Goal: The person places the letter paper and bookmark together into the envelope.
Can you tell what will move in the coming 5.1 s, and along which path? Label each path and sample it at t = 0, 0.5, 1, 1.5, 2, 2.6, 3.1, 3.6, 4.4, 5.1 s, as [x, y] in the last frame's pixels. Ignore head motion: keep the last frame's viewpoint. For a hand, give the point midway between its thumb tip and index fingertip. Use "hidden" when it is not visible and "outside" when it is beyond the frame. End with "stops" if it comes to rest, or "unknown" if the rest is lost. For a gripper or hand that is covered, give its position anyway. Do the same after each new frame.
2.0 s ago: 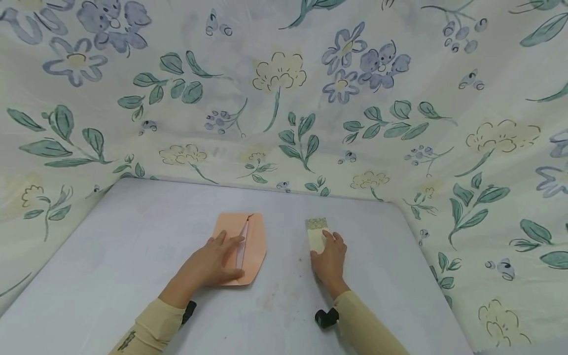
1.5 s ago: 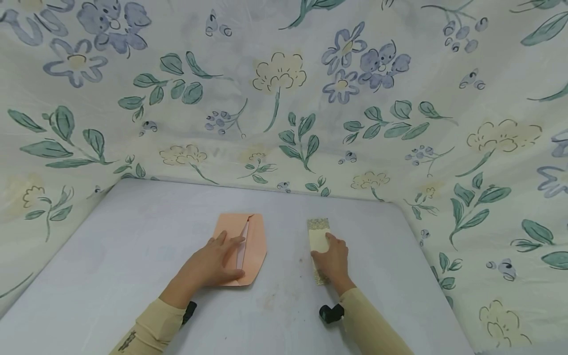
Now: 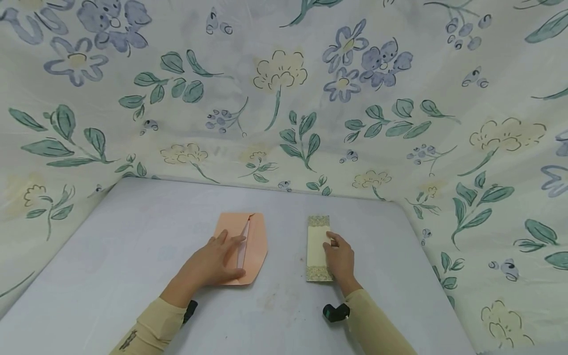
folded cream letter paper with patterned ends: [319, 248] [316, 245] [311, 246] [309, 246] [305, 245] [300, 245] [295, 244] [292, 244] [283, 244] [275, 243]
right hand: [311, 236] [308, 234] [304, 235] [300, 234] [296, 234] [292, 233] [287, 233] [284, 232] [275, 232] [268, 231]

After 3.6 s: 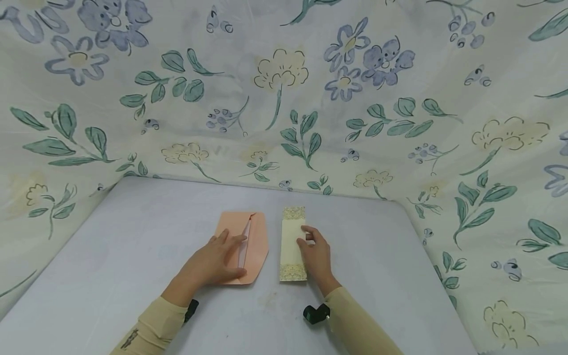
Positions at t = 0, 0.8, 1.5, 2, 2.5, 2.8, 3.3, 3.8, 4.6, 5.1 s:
folded cream letter paper with patterned ends: [293, 244] [284, 244] [276, 243] [272, 242] [270, 242] [268, 245] [264, 248] [259, 248] stops
right hand: [285, 232] [276, 231] [269, 231] [265, 230] [263, 230] [261, 233] [257, 237] [253, 237] stops

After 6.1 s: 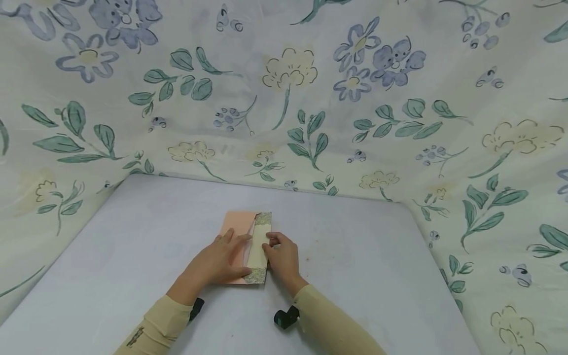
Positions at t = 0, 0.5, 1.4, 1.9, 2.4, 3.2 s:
right hand: [252, 238] [253, 239] [250, 238] [244, 239] [242, 238] [238, 239]

